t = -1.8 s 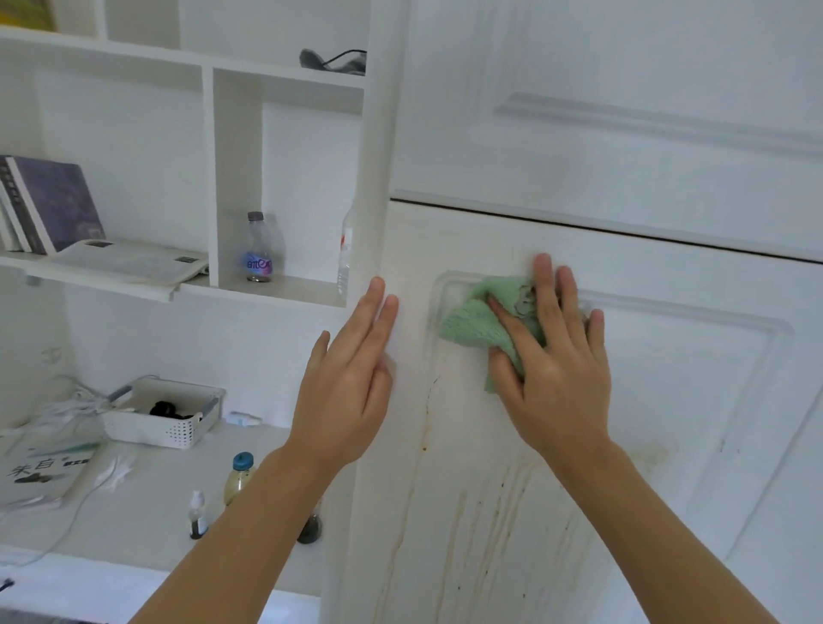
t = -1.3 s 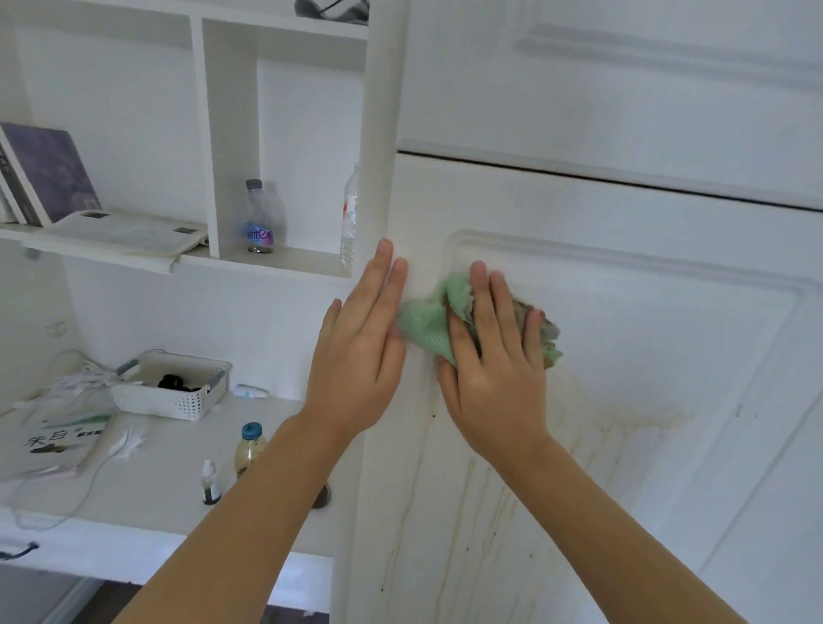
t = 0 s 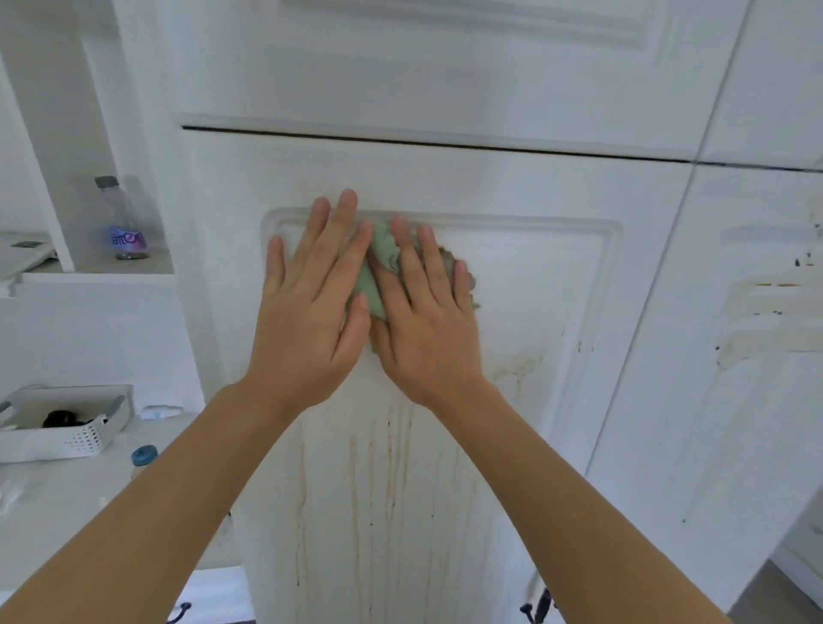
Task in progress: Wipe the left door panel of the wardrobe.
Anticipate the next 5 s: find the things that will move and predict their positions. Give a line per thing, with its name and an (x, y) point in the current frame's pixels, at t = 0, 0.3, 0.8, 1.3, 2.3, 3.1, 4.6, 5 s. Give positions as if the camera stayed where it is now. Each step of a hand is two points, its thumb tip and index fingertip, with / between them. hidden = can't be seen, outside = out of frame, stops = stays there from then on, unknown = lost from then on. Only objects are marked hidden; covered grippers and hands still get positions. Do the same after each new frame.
green cleaning cloth: (399, 270) (563, 259) (553, 394) (490, 397) (449, 233) (429, 291) (522, 239) (404, 376)
left hand: (356, 285)/(361, 214) (441, 268)/(451, 207) (434, 278)/(451, 223) (437, 279)/(450, 225) (332, 295)/(339, 238) (327, 296)/(342, 240) (427, 287)/(445, 232) (274, 314)/(270, 248)
right hand: (370, 293)/(380, 234) (548, 279)/(586, 223) (542, 407)/(564, 370) (474, 419)/(484, 364) (430, 258)/(456, 190) (407, 316)/(429, 254) (485, 262)/(536, 205) (393, 395)/(381, 344)

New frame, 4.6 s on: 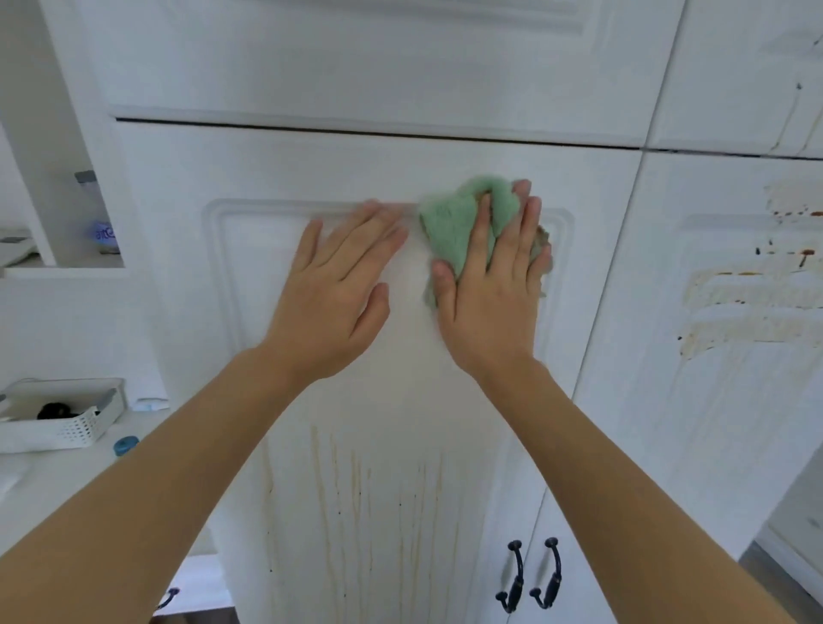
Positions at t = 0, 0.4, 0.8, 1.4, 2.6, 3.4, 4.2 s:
green cleaning cloth: (476, 229) (363, 367) (278, 359) (259, 253) (360, 289) (348, 500) (423, 526)
left hand: (378, 277)/(396, 222) (225, 305)/(222, 240) (155, 367)/(146, 305) (164, 385)/(157, 314) (220, 420)/(213, 354) (322, 452)/(330, 408) (377, 536)/(382, 473)
right hand: (439, 253)/(490, 195) (351, 385)/(341, 335) (266, 384)/(256, 328) (240, 278)/(256, 215) (343, 316)/(356, 261) (353, 508)/(338, 472) (418, 540)/(425, 503)

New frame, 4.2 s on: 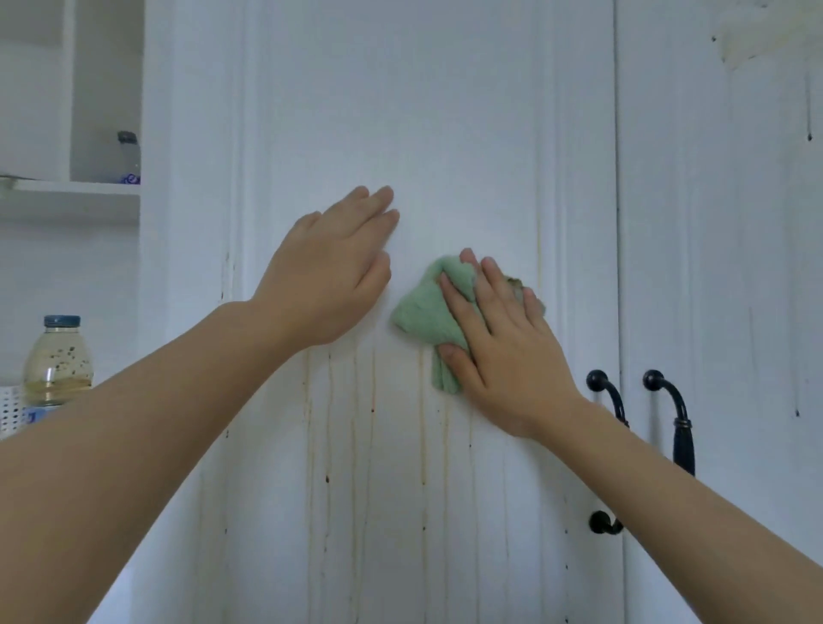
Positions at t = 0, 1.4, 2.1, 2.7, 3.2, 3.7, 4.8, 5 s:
green cleaning cloth: (450, 311) (274, 421) (253, 324) (232, 258) (189, 603) (196, 372) outside outside
left hand: (383, 248)/(389, 209) (170, 402)/(168, 325) (168, 404)/(165, 326) (134, 477)/(156, 397) (62, 536)/(88, 596) (74, 529)/(101, 456) outside/(134, 575) outside
right hand: (445, 335)/(450, 268) (282, 448)/(261, 384) (241, 358)/(254, 293) (204, 280)/(235, 215) outside/(179, 579) (178, 409)/(194, 335) outside/(193, 599) outside

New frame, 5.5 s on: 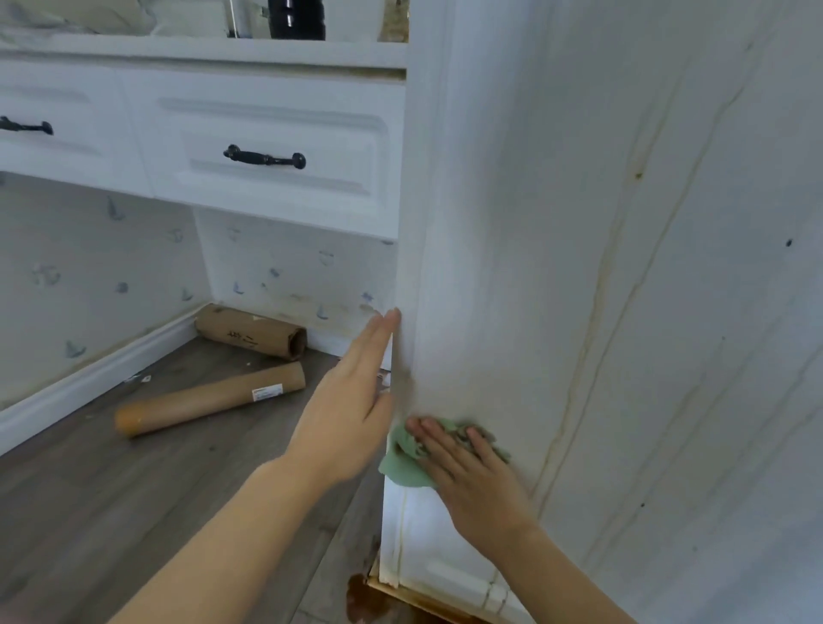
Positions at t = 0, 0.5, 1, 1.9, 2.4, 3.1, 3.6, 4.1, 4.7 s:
green cleaning cloth: (427, 450) (459, 277) (410, 497) (407, 574) (497, 602) outside outside outside (756, 131)
left hand: (390, 383)/(400, 308) (362, 399)/(374, 344) (359, 505)/(370, 458) (371, 543)/(382, 501) (381, 550)/(383, 503) (446, 601)/(448, 567) (436, 600)/(454, 561) (503, 377)/(527, 353) outside
right hand: (462, 478)/(412, 424) (440, 304)/(452, 239) (414, 512)/(393, 479) (431, 593)/(387, 574) outside/(469, 614) outside outside outside (761, 153)/(696, 113)

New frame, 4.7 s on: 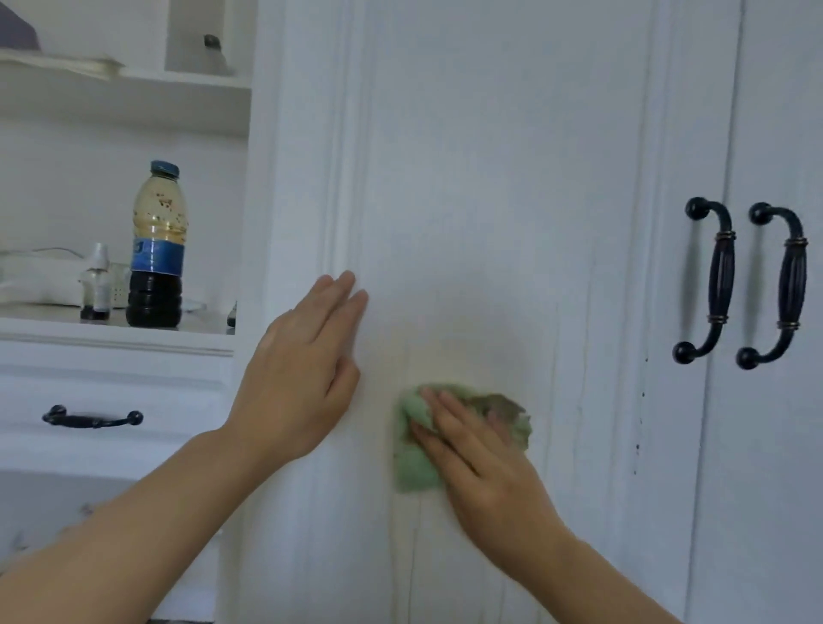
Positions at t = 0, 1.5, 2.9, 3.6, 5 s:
green cleaning cloth: (447, 431) (414, 445) (598, 469) (598, 535) (515, 543)
left hand: (343, 350)/(356, 293) (355, 318)/(369, 256) (456, 409)/(469, 349) (447, 415)/(465, 356) (362, 434)/(378, 371)
right hand: (452, 445)/(417, 418) (424, 453)/(388, 428) (588, 503)/(591, 425) (557, 567)/(595, 494) (501, 574)/(483, 506)

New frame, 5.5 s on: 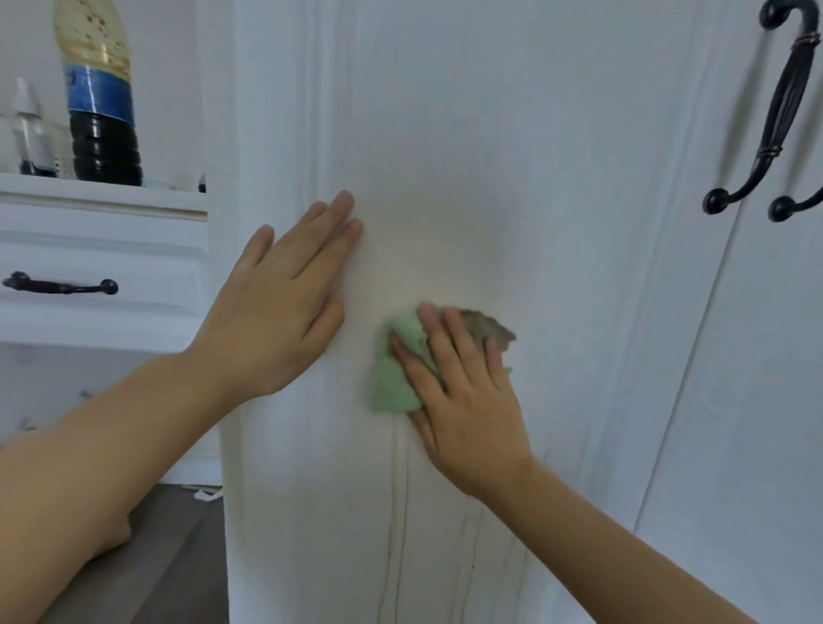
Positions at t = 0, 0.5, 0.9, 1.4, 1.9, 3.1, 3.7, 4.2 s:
green cleaning cloth: (427, 356) (432, 227) (417, 415) (462, 447) (575, 347) (509, 273) (438, 372) (385, 516)
left hand: (334, 289)/(349, 221) (332, 289)/(342, 226) (330, 305)/(342, 256) (393, 332)/(394, 269) (445, 353)/(454, 295) (393, 373)/(405, 308) (345, 387)/(352, 316) (336, 398)/(340, 326)
right hand: (405, 392)/(396, 333) (397, 258)/(417, 195) (429, 435)/(397, 399) (448, 474)/(434, 422) (544, 364)/(578, 310) (485, 301)/(509, 240) (446, 382)/(424, 336) (404, 530)/(366, 509)

